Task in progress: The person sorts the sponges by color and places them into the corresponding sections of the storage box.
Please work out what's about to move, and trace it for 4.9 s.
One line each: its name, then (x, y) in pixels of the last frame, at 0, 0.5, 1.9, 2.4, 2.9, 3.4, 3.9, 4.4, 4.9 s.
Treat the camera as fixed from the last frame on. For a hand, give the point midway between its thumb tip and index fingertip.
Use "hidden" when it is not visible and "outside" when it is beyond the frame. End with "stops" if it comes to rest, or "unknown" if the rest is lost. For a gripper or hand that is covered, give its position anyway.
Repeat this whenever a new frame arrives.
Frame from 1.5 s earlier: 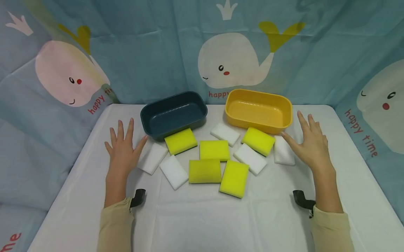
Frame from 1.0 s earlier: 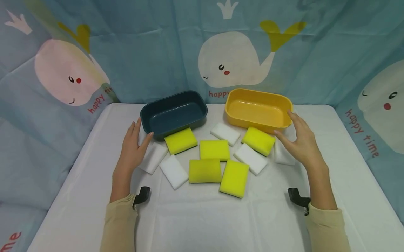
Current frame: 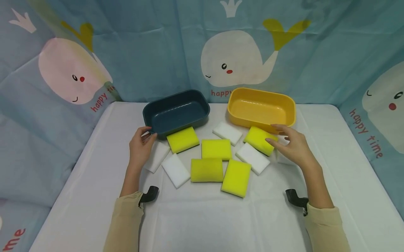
yellow sponge: (261, 140) (261, 140) (261, 139) (265, 136) (266, 136) (265, 134) (264, 129) (256, 124) (245, 116)
right hand: (267, 133) (262, 136) (261, 142) (265, 140) (267, 140) (267, 139) (265, 134) (257, 128) (248, 120)

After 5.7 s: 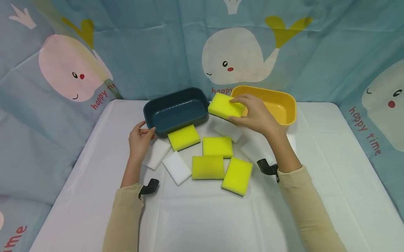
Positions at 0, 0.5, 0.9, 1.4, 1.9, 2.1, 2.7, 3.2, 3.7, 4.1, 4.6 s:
yellow sponge: (226, 106) (215, 104) (207, 101) (199, 99) (190, 96) (187, 94) (189, 110) stops
right hand: (227, 110) (214, 107) (206, 104) (197, 101) (187, 97) (185, 95) (182, 90) (189, 94) (197, 102) (204, 112) (219, 129)

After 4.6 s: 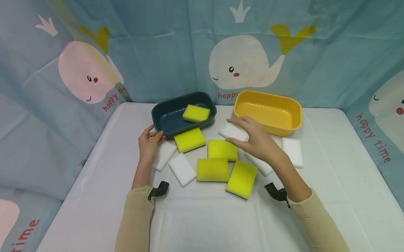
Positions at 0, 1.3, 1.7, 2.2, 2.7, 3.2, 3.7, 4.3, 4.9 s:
yellow sponge: (242, 180) (242, 180) (242, 180) (242, 180) (241, 180) (245, 180) (246, 180) (249, 181) (255, 182)
right hand: (224, 131) (235, 163) (236, 169) (236, 173) (235, 175) (240, 175) (244, 169) (247, 168) (252, 168)

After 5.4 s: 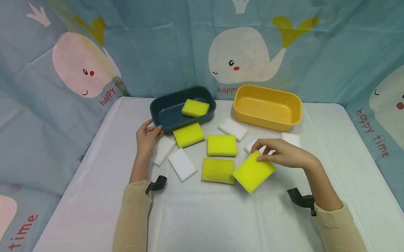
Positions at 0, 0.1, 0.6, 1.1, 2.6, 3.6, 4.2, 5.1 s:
yellow sponge: (254, 172) (252, 169) (238, 159) (225, 148) (195, 115) (180, 106) (173, 113) (171, 114)
right hand: (251, 158) (250, 156) (239, 147) (228, 138) (202, 109) (186, 102) (180, 102) (184, 101)

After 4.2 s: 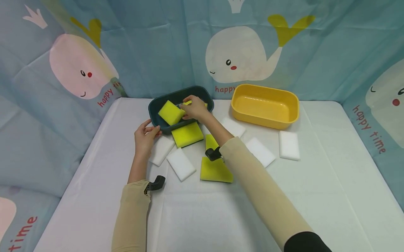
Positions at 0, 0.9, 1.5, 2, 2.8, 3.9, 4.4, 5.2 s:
right hand: (177, 102) (181, 101) (187, 107) (199, 114) (212, 128) (219, 139) (219, 145) (219, 142)

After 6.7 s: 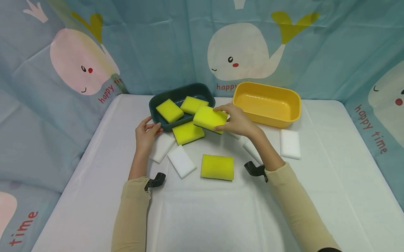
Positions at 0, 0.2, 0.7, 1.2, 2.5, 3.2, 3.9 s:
yellow sponge: (210, 119) (208, 115) (202, 106) (197, 101) (193, 93) (195, 98) (195, 99)
right hand: (210, 120) (207, 116) (202, 107) (196, 101) (192, 93) (195, 95) (200, 98)

